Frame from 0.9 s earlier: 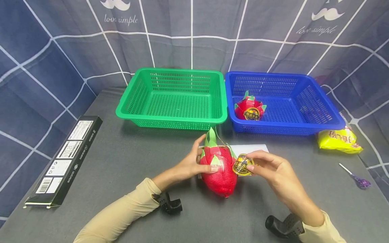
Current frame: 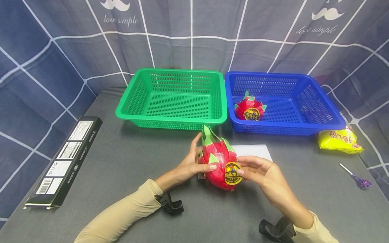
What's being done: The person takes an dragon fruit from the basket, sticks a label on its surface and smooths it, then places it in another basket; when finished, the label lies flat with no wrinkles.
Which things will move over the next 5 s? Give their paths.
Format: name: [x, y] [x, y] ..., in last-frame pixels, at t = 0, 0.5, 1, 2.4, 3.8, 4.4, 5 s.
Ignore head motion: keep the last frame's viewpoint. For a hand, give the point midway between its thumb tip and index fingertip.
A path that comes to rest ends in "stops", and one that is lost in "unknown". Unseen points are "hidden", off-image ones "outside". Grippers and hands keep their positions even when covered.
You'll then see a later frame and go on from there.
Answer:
red dragon fruit with green tips: [218, 162] [219, 161] [220, 161] [221, 161] [222, 164] [224, 173] [225, 177]
round black and gold label sticker: [233, 173] [233, 173] [236, 172] [238, 174] [235, 177] [233, 188] [232, 198]
left hand: [207, 148] [207, 148] [206, 149] [207, 152] [207, 153] [213, 158] [216, 163]
right hand: [237, 168] [235, 168] [238, 158] [227, 169] [237, 158] [234, 162] [225, 172]

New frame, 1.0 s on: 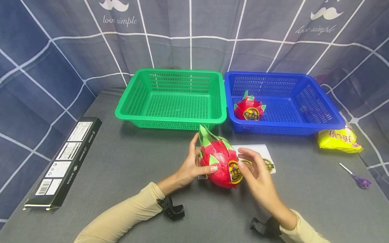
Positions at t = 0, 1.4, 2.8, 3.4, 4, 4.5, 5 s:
red dragon fruit with green tips: [219, 161] [221, 161] [222, 164] [223, 173] [224, 177] stops
round black and gold label sticker: [235, 172] [238, 174] [235, 177] [233, 188] [232, 198] stops
left hand: [206, 149] [206, 152] [206, 153] [212, 158] [216, 163] stops
right hand: [238, 158] [227, 169] [237, 158] [233, 161] [225, 172] [224, 176] [225, 176]

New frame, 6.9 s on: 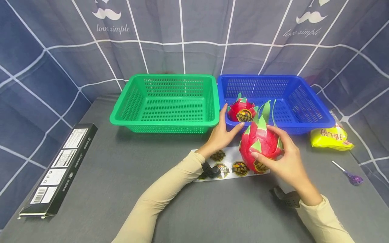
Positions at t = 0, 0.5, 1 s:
red dragon fruit with green tips: [260, 145] [280, 115] [273, 95]
round black and gold label sticker: [261, 165] [277, 134] [270, 108]
right hand: [262, 140] [282, 109] [276, 83]

